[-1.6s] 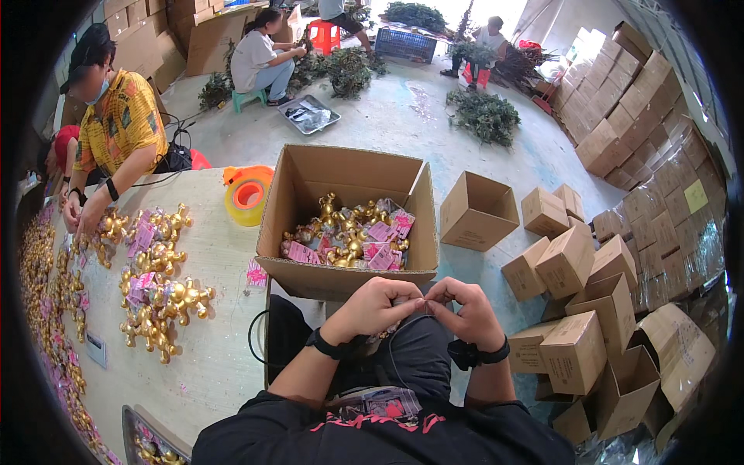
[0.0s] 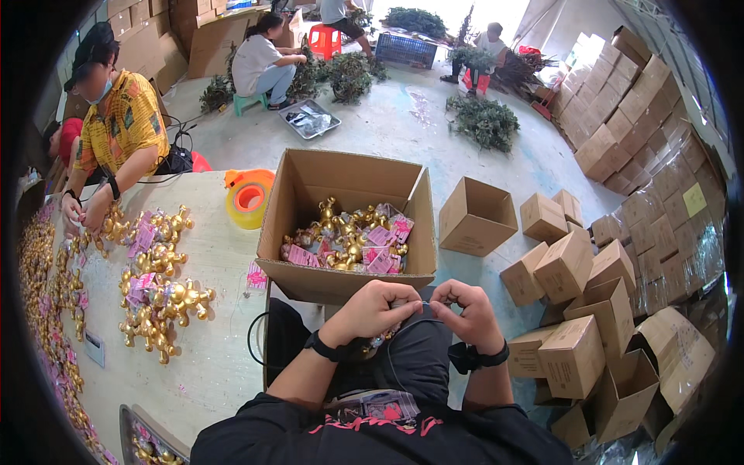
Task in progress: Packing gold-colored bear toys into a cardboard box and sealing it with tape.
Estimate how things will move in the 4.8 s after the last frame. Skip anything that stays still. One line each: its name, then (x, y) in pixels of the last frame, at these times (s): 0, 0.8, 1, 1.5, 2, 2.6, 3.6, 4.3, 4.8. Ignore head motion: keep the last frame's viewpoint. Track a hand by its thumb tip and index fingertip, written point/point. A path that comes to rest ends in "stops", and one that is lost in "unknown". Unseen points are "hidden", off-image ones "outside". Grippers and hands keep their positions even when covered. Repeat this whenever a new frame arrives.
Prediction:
cardboard packing box: (346, 229) (346, 229) (346, 229) (346, 229) (346, 229) (360, 223) (352, 229) stops
bundle of gold bears with string: (374, 343) (398, 337) (396, 350) (386, 338) (401, 332) (409, 323) (384, 322) (386, 314) (388, 315)
left hand: (416, 306)/(416, 310) (430, 291)/(429, 296) (433, 301)/(431, 304) (285, 438)/(262, 261) (308, 345)/(290, 284) (302, 292)/(306, 254) (288, 285)/(287, 279) (280, 280)/(278, 276) (274, 281)/(278, 278)
right hand: (433, 306)/(436, 303) (408, 311)/(410, 289) (399, 327)/(394, 321) (405, 337)/(411, 340) (410, 323)/(408, 322) (412, 300)/(410, 301) (431, 284)/(432, 287) (416, 287)/(421, 289) (420, 289)/(422, 292)

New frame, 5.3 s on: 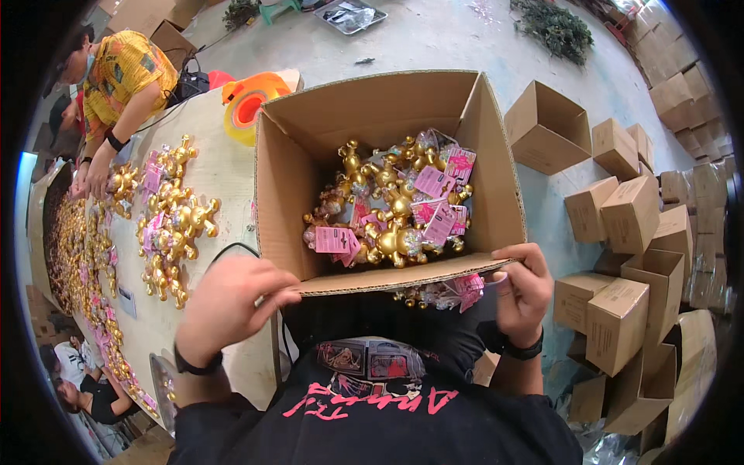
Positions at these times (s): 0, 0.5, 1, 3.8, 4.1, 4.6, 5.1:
cardboard packing box: (386, 189) (383, 199) (392, 215) (383, 193) stops
bundle of gold bears with string: (439, 293) (435, 296) (438, 293) (410, 256) (390, 233) hidden hidden
bundle of gold bears with pink tags: (418, 198) (418, 184) (416, 173) (219, 255) (308, 255) hidden hidden
left hand: (292, 296)/(288, 285) (446, 225)/(453, 189) (392, 84)/(380, 88) (170, 138)/(174, 151) (290, 235)/(287, 179) (363, 253)/(338, 205) (368, 233)/(369, 206)
right hand: (499, 271)/(500, 276) (518, 257)/(503, 271) (514, 257)/(502, 269) unknown

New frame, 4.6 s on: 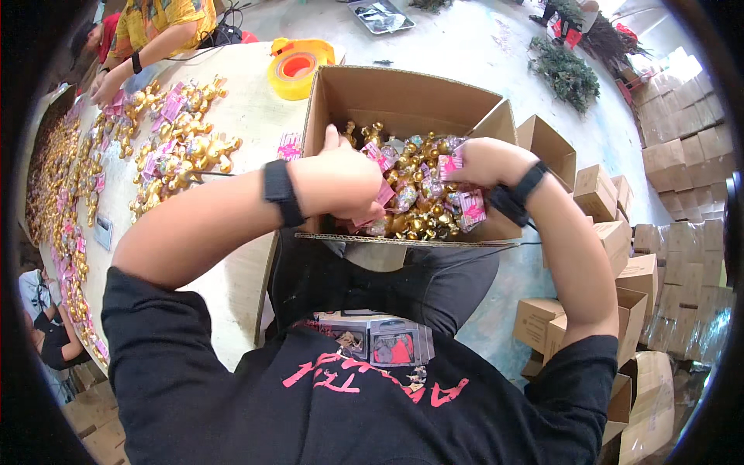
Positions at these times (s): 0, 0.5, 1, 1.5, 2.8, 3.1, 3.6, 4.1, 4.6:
left hand: (371, 216)/(354, 171) (377, 201)/(381, 180) (376, 169)/(366, 158) (399, 192)/(416, 174) (417, 159)/(413, 152) (416, 156)/(411, 153) (389, 224)/(392, 191) (381, 201)/(394, 188) (376, 146)/(371, 117)
right hand: (447, 180)/(473, 176) (423, 179)/(414, 164) (429, 219)/(438, 186) (427, 188)/(437, 166) (460, 203)/(462, 186) (447, 163)/(446, 144) (453, 216)/(445, 199) (448, 207)/(436, 196) (530, 141)/(531, 141)

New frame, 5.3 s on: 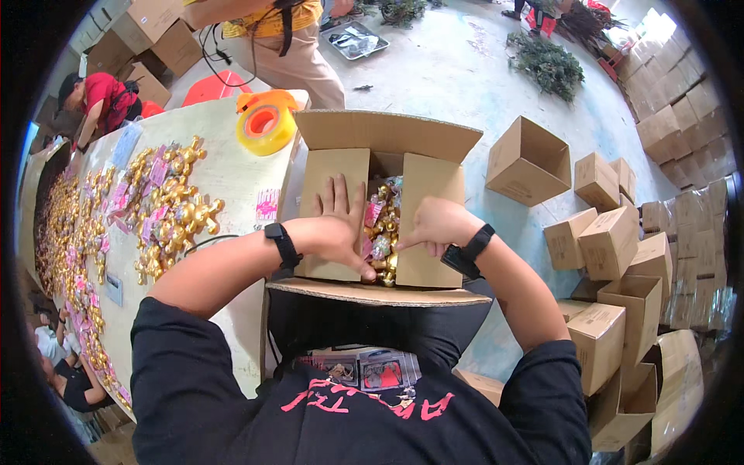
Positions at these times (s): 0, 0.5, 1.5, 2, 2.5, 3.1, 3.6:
cardboard packing box: (381, 209) (379, 213) (378, 212) (376, 209) (379, 209) (377, 225) (377, 228)
left hand: (370, 276)/(356, 187) (359, 279)/(361, 187) (342, 312)/(352, 257) (338, 239)/(318, 188) (344, 238)/(304, 181) (368, 279)/(338, 212) (372, 281)/(348, 215)
right hand: (401, 248)/(428, 247) (394, 245)/(422, 247) (384, 229)/(415, 239) (485, 200)/(480, 203) (429, 226)/(452, 209) (385, 280)/(412, 226) (381, 279)/(402, 227)

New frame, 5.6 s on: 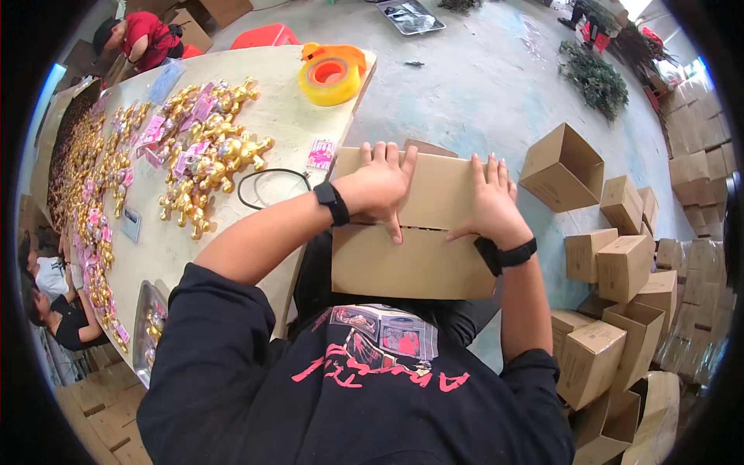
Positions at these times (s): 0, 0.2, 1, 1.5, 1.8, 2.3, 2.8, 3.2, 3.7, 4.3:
cardboard packing box: (415, 226) (411, 237) (412, 235) (415, 208) (415, 210) (412, 209) (411, 208) (411, 207) (411, 207) (418, 207)
loose thin white string: hidden hidden hidden hidden hidden hidden (311, 189) (301, 186) (301, 191) (248, 223)
left hand: (391, 240)/(406, 147) (391, 256)/(405, 161) (400, 246)/(413, 151) (396, 210)/(407, 131) (385, 148)/(384, 108) (294, 194)/(291, 182) (295, 190)/(291, 186) (283, 188)/(276, 185) (280, 219)/(274, 200) (243, 245)/(213, 252)
right hand: (449, 242)/(478, 161) (453, 254)/(480, 169) (457, 251)/(483, 169) (457, 217)/(470, 147) (462, 219)/(476, 148) (459, 221)/(472, 147) (459, 219)/(473, 146) (459, 219)/(471, 146) (461, 217)/(473, 144) (479, 217)/(484, 146)

